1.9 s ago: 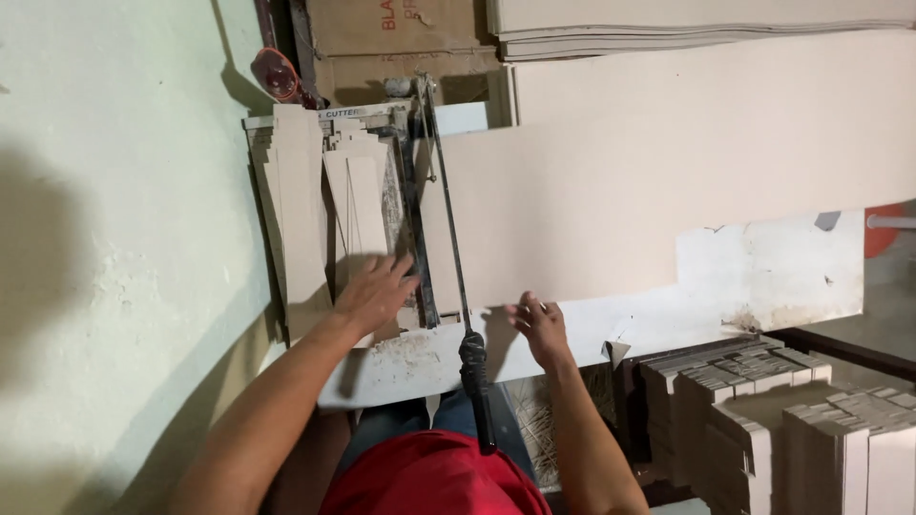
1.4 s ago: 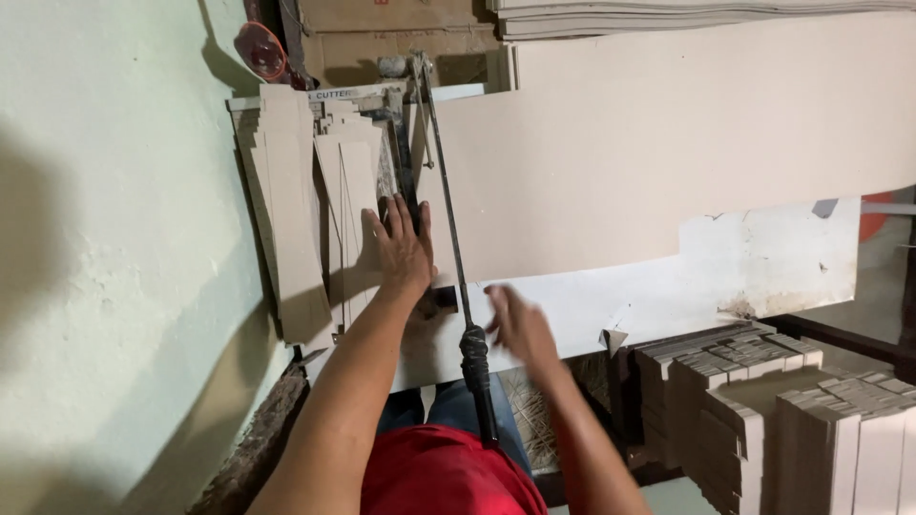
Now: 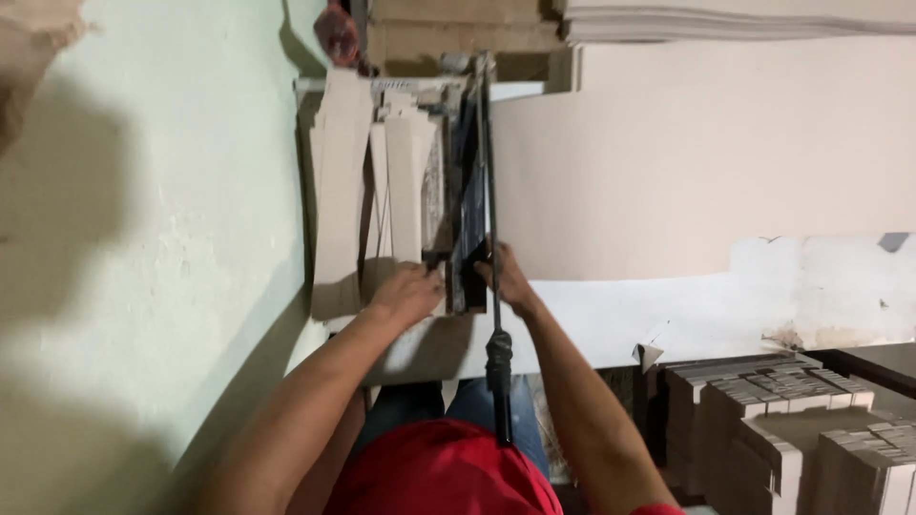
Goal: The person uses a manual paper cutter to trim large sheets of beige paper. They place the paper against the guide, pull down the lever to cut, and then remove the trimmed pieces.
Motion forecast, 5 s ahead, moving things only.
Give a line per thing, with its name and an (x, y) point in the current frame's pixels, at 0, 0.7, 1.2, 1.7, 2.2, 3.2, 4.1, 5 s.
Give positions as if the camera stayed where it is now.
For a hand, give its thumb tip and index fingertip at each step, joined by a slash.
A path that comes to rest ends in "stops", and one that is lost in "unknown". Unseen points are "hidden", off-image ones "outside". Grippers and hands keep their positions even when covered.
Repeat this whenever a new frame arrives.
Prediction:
beige paper sheet: (613, 183) (605, 229) (588, 208) (597, 209) (597, 209) (574, 203) (589, 206) (563, 205)
narrow beige paper strip: hidden hidden hidden (474, 204) (479, 209) (378, 210) stops
narrow beige paper strip: hidden hidden hidden hidden hidden hidden (477, 211) (403, 214)
left hand: (436, 294)/(431, 298) (446, 275)/(445, 255) (475, 277)/(470, 215) (469, 276)/(467, 215) (475, 290)/(476, 283) (475, 282)/(471, 221) (466, 271)/(462, 278) (473, 281)/(468, 218)
right hand: (474, 261)/(480, 249) (577, 305)/(580, 316) (553, 289)/(547, 301) (485, 366)/(504, 324) (529, 343)/(524, 321) (533, 300)/(525, 312) (556, 310)/(551, 313) (526, 306)/(524, 308)

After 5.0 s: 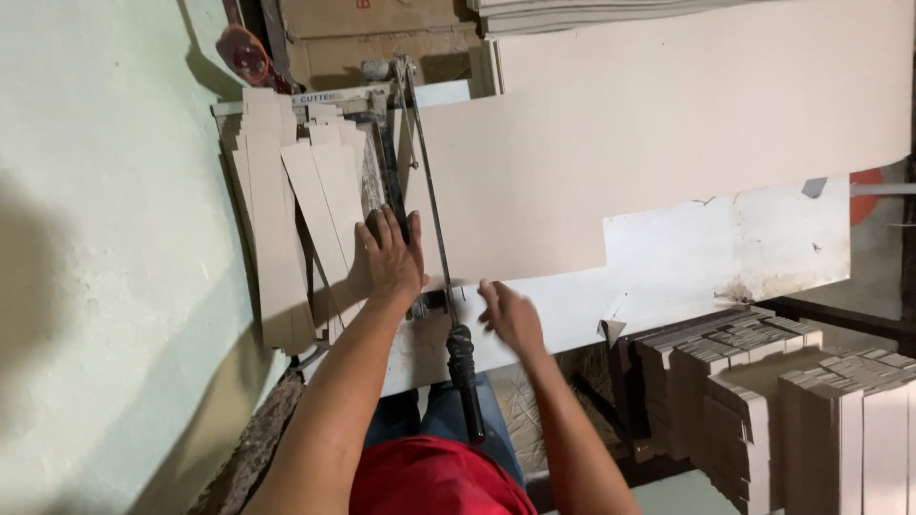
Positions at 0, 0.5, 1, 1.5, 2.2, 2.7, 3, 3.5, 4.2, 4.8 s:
paper cutter lever with black handle: (442, 257) (437, 240) (441, 259) (441, 259) (434, 235) (437, 235) (440, 234) (441, 256) (441, 256) (437, 234)
beige paper sheet: (504, 189) (515, 188) (512, 183) (490, 190) (501, 186) (501, 186) (501, 186) (503, 185) (480, 192) (492, 187)
narrow beige paper strip: hidden (419, 201) (370, 224) (345, 216) (345, 216) (345, 216) (345, 216) hidden hidden hidden
narrow beige paper strip: hidden hidden hidden hidden (413, 195) (415, 197) (418, 198) (364, 237) (356, 219) (356, 219)
left hand: (426, 277)/(412, 215) (425, 275)/(416, 215) (414, 319)/(407, 324) (425, 269)/(411, 217) (423, 273)/(412, 207) (423, 273)/(413, 209) (425, 273)/(415, 211) (397, 326)/(388, 333) (429, 269)/(419, 210) (419, 276)/(413, 207)
right hand: (479, 293)/(480, 295) (446, 356)/(466, 314) (525, 264)/(528, 277) (495, 273)/(490, 280) (447, 349)/(461, 313) (446, 354)/(460, 316) (441, 358)/(461, 316) (516, 270)/(526, 279) (490, 275)/(484, 287) (444, 355)/(462, 315)

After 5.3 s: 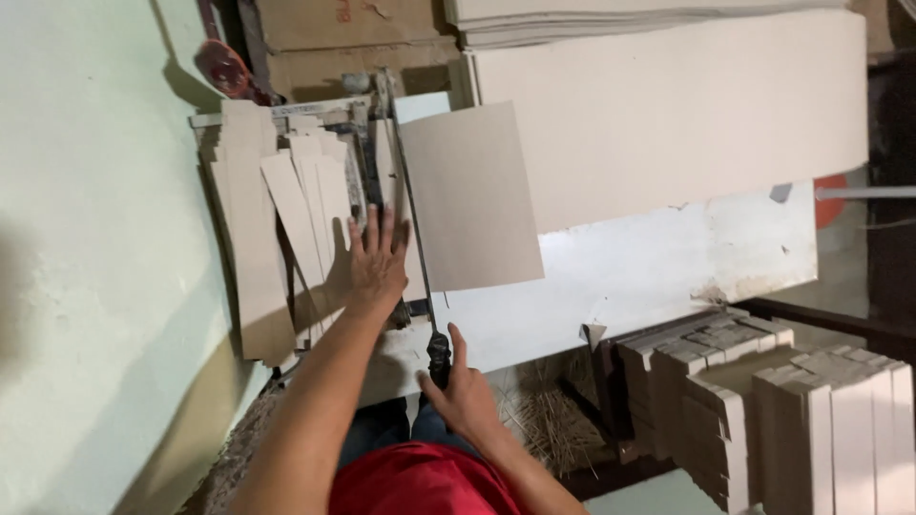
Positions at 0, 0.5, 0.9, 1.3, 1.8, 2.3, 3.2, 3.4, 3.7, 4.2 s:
paper cutter lever with black handle: (419, 246) (425, 266) (425, 266) (425, 266) (416, 244) (419, 244) (424, 265) (424, 265) (424, 265) (420, 244)
beige paper sheet: (471, 197) (473, 189) (455, 211) (449, 209) (459, 206) (459, 206) (450, 233) (436, 213) stops
narrow beige paper strip: (398, 207) (353, 241) (333, 230) (333, 230) (333, 230) (333, 230) hidden hidden hidden hidden
narrow beige paper strip: hidden hidden hidden hidden (398, 211) (400, 214) (334, 237) (334, 228) stops
left hand: (407, 263)/(404, 229) (387, 333)/(379, 339) (382, 295)/(394, 265) (408, 283)/(394, 224) (404, 280)/(396, 221) (406, 283)/(396, 220) (373, 320)/(373, 303) (406, 292)/(399, 242) (409, 285)/(396, 223) (404, 290)/(397, 220)
right hand: (425, 373)/(454, 324) (495, 274)/(494, 279) (476, 293)/(475, 300) (471, 292)/(470, 303) (428, 363)/(445, 326) (435, 362)/(447, 323) (478, 306)/(481, 314) (459, 292)/(456, 303) (455, 284)/(450, 300) (419, 372)/(449, 325)

